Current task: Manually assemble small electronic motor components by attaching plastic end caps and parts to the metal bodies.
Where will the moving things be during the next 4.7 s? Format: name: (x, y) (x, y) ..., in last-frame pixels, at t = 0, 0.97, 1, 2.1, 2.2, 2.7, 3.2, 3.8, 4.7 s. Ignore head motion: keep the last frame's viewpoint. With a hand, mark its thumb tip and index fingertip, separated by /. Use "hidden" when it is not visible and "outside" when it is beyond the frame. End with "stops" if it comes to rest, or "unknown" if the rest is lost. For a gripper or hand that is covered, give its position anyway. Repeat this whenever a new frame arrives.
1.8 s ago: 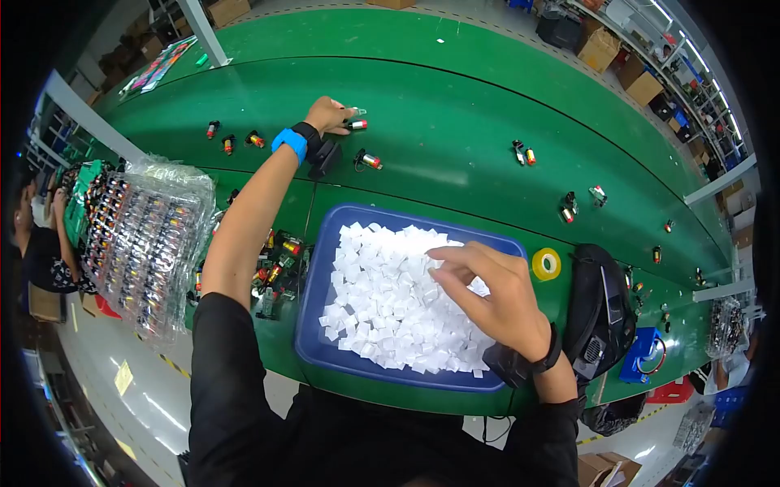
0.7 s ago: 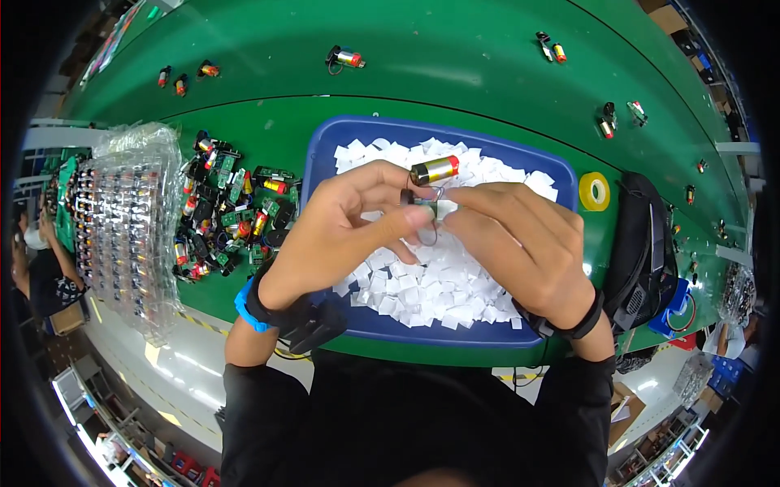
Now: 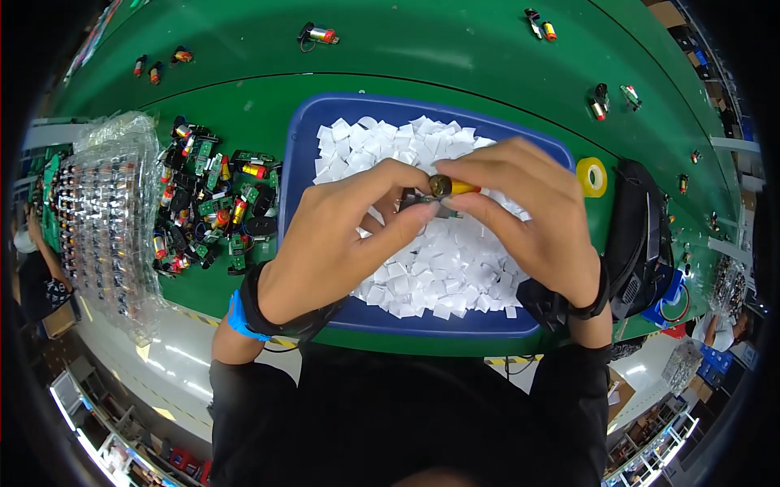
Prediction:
battery and circuit board assembly: (439, 191) (412, 197) (414, 198) (437, 199) (437, 201) (450, 189) (293, 40) stops
battery and circuit board assembly: (540, 26) (540, 26) (540, 26) (540, 26) (540, 26) (540, 26) (540, 26) (485, 10) (423, 178)
left hand: (420, 211)/(421, 187) (425, 224)/(444, 175) (426, 225)/(444, 174) (425, 230)/(427, 172) (426, 232)/(428, 168) (427, 204)/(436, 164) (381, 13)/outside outside/(474, 7) (407, 186)/(440, 196)
right hand: (459, 218)/(450, 166) (466, 211)/(457, 193) (467, 206)/(458, 189) (451, 233)/(472, 208) (449, 229)/(460, 204) (468, 197)/(460, 182) (452, 245)/(466, 209) (493, 204)/(512, 165) (461, 213)/(477, 196)

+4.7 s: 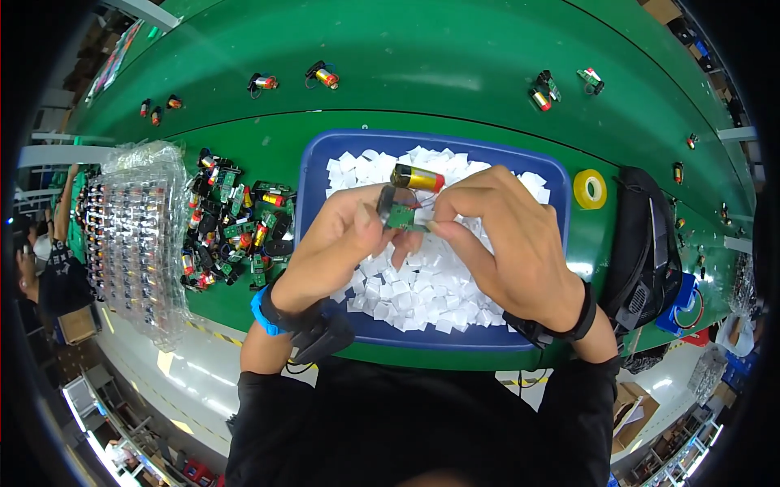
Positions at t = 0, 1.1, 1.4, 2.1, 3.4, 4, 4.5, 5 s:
battery and circuit board assembly: (409, 197) (425, 215) (413, 236) (419, 230) (389, 232) (392, 220) (404, 214) (423, 216)
left hand: (382, 204)/(425, 212) (402, 223)/(408, 215) (403, 233)/(414, 223) (415, 230)/(421, 231) (401, 199)/(423, 199) (424, 250)/(431, 199) (412, 239)/(404, 188) (422, 240)/(415, 189)
right hand: (444, 226)/(452, 209) (441, 231)/(446, 202) (445, 253)/(445, 220) (458, 250)/(460, 214) (458, 261)/(442, 237) (456, 226)/(438, 213) (441, 240)/(451, 196) (443, 234)/(445, 200)

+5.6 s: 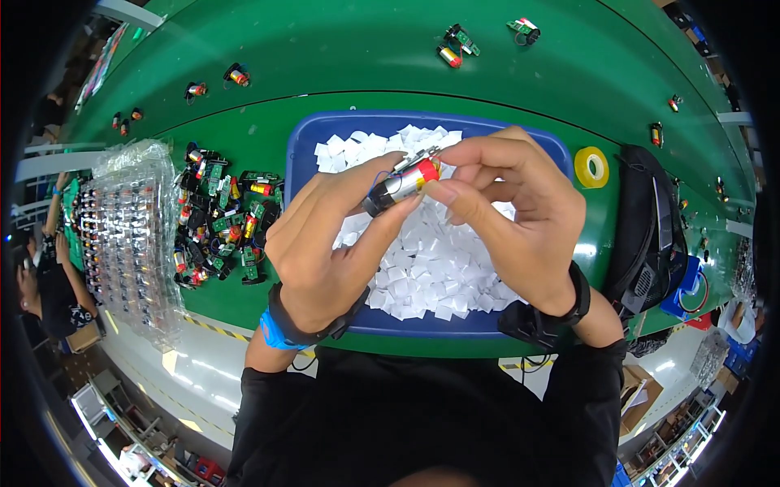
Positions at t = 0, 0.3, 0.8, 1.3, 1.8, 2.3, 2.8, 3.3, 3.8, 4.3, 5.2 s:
battery and circuit board assembly: (403, 183) (401, 185) (394, 196) (396, 199) (398, 203) (338, 52) (304, 51) (268, 52) stops
battery and circuit board assembly: (456, 46) (456, 46) (456, 46) (456, 46) (456, 46) (456, 46) (436, 43) (462, 151) (401, 163) (409, 161) (386, 151)
left hand: (408, 199)/(389, 158) (409, 203)/(388, 165) (411, 217)/(395, 172) (415, 218)/(399, 173) (405, 216)/(395, 174) (344, 54)/(336, 50) (427, 35)/(413, 31) (429, 209)/(427, 190) (409, 205)/(416, 168) (412, 191)/(411, 174) (396, 174)/(394, 167)
right hand: (438, 190)/(448, 151) (436, 198)/(444, 156) (426, 212)/(428, 179) (436, 209)/(440, 179) (431, 213)/(428, 198) (431, 248)/(441, 215) (450, 221)/(460, 195) (490, 182)/(493, 170) (454, 196)/(462, 172) (450, 188)/(458, 172) (441, 200)/(441, 186)

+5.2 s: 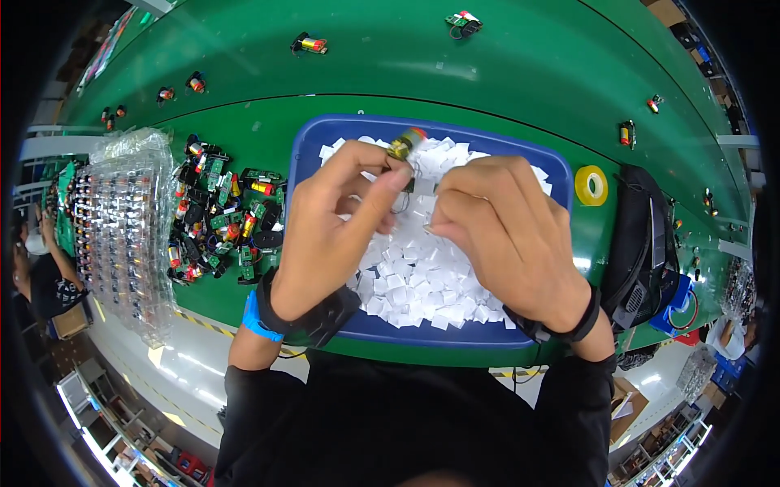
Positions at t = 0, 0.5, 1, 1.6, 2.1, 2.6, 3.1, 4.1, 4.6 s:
battery and circuit board assembly: (406, 164) (416, 178) (400, 168) (439, 212) (446, 222) (423, 211) (418, 207) (427, 194) (427, 195)
left hand: (405, 184)/(402, 176) (419, 195)/(410, 185) (391, 171)/(388, 170) (415, 215)/(415, 195) (437, 235)/(441, 192) (424, 208)/(449, 189) (412, 237)/(440, 195) (421, 225)/(416, 170) (425, 230)/(419, 173)
right hand: (447, 213)/(451, 200) (449, 203)/(463, 185) (458, 214)/(468, 185) (451, 227)/(453, 194) (479, 234)/(478, 213) (457, 247)/(456, 226) (460, 220)/(455, 216) (452, 222)/(447, 202) (455, 218)/(446, 200)

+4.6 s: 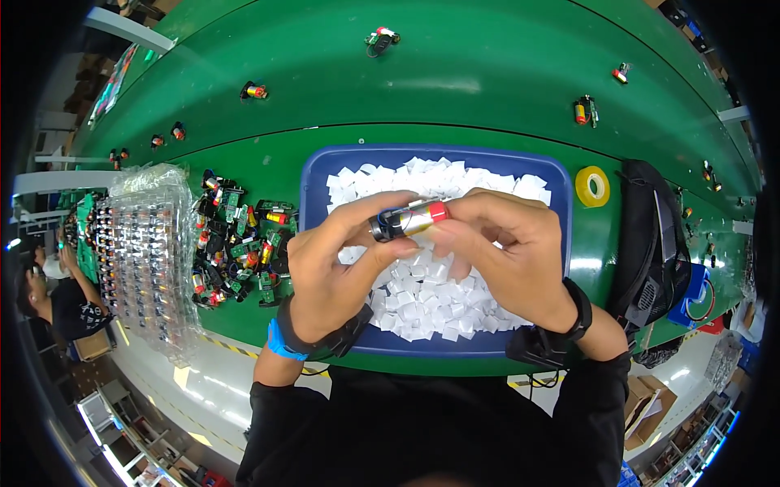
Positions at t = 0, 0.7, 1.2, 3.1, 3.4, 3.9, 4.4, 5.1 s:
battery and circuit board assembly: (408, 219) (411, 220) (413, 239) (439, 261) (415, 95) (366, 71) stops
battery and circuit board assembly: (381, 40) (381, 40) (381, 40) (381, 40) (381, 40) (332, 41) (483, 196) (462, 193)
left hand: (414, 250)/(402, 199) (423, 248)/(405, 196) (409, 255)/(427, 236) (445, 285)/(437, 266) (425, 103)/(407, 115) (337, 40)/(324, 41) (451, 220)/(443, 166) (451, 213)/(448, 186)
right hand: (436, 237)/(428, 221) (436, 232)/(420, 221) (437, 262)/(429, 220) (450, 262)/(451, 232) (485, 202)/(499, 159) (483, 217)/(496, 178) (484, 199)/(487, 190) (478, 203)/(485, 188)

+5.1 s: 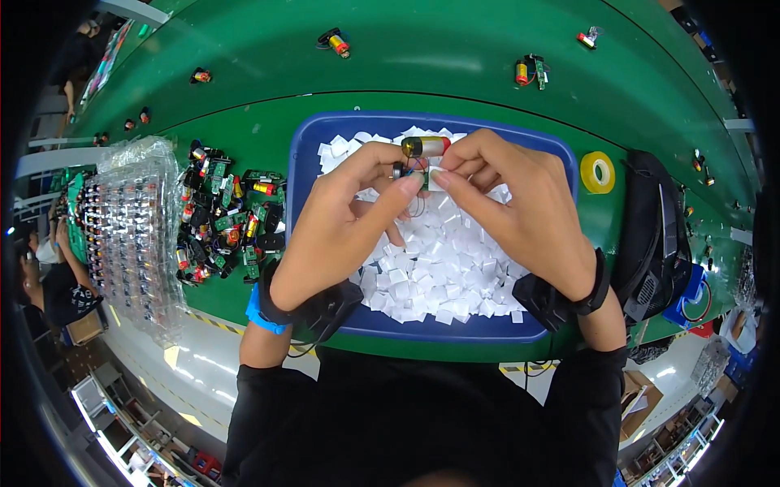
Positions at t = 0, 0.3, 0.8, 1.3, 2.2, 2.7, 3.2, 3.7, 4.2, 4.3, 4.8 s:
battery and circuit board assembly: (418, 162) (422, 161) (434, 175) (425, 202) (365, 190) (355, 187) (356, 184) (350, 166) (411, 173) (407, 175) (395, 184)
left hand: (418, 187)/(417, 160) (418, 189)/(411, 169) (425, 198)/(421, 182) (414, 213)/(426, 202) (402, 195)/(425, 174) (409, 216)/(427, 174) (428, 221)/(432, 173) (396, 216)/(390, 154) (411, 218)/(408, 160) (408, 223)/(408, 165) (415, 217)/(426, 196)
right hand: (448, 178)/(457, 162) (452, 183)/(461, 166) (464, 197)/(459, 146) (469, 231)/(468, 197) (459, 225)/(449, 203) (454, 210)/(437, 187) (458, 206)/(436, 189) (437, 231)/(457, 184) (434, 219)/(437, 195) (433, 224)/(444, 200) (430, 228)/(414, 187)

